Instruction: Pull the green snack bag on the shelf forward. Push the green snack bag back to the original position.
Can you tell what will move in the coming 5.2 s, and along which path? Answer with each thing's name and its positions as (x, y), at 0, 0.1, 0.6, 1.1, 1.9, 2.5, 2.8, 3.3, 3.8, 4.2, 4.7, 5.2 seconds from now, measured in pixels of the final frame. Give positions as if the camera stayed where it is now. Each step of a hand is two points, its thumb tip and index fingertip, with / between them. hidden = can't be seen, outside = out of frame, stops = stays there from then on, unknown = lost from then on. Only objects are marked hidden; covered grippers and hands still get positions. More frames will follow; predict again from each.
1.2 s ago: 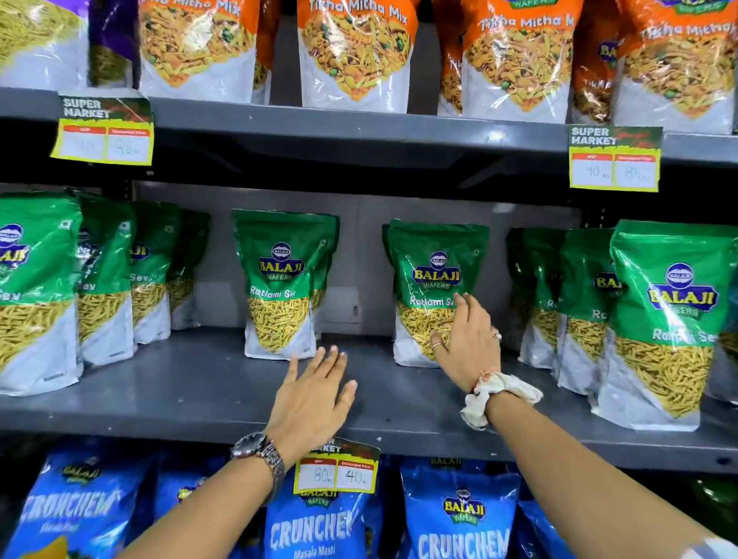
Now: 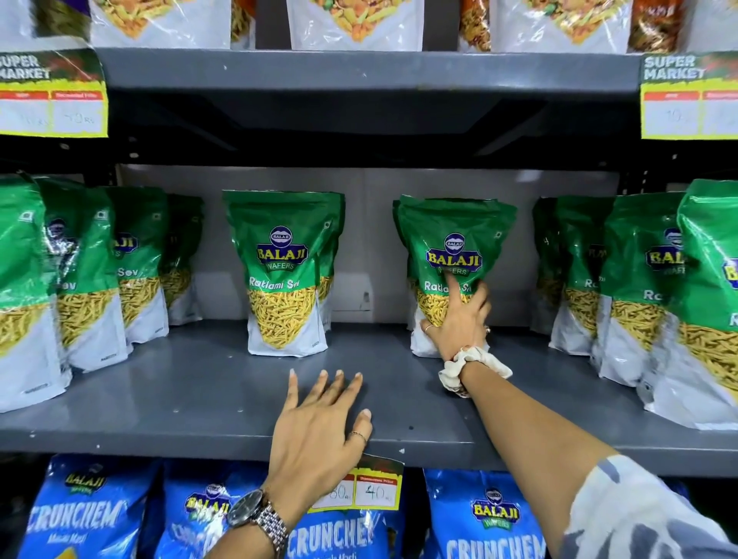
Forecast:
green Balaji Ratlami Sev bag: (453, 278) (455, 278) (476, 292) (493, 299) stops
green Balaji Ratlami Sev bag: (284, 273) (284, 273) (284, 273) (284, 273) (284, 273) (284, 273) (284, 273) (281, 269) (272, 274) (233, 290) (193, 299) (217, 294)
left hand: (367, 409)/(360, 372) (366, 410)/(357, 376) (366, 414)/(362, 379) (369, 415)/(364, 382) (369, 415)/(364, 383) (259, 402)/(264, 382) (150, 386)/(163, 369) (107, 399)/(144, 386) (102, 406)/(141, 392) (94, 405)/(146, 384) stops
right hand: (422, 324)/(447, 275) (426, 325)/(448, 275) (442, 352)/(469, 287) (451, 367)/(487, 295) (449, 368)/(490, 294) (398, 366)/(432, 298) (301, 334)/(324, 282) (238, 305)/(288, 258) (242, 321)/(270, 261) (199, 357)/(224, 276) (142, 370)/(186, 287) (173, 385)/(201, 305)

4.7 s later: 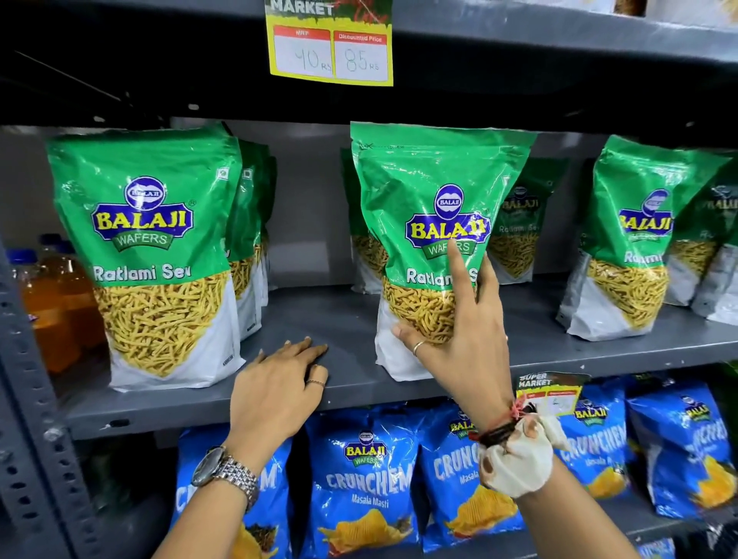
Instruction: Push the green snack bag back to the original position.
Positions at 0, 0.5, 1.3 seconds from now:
green Balaji Ratlami Sev bag: (441, 251) (436, 248) (424, 246)
right hand: (395, 321)/(453, 238) (396, 336)/(441, 257) (386, 329)/(426, 261)

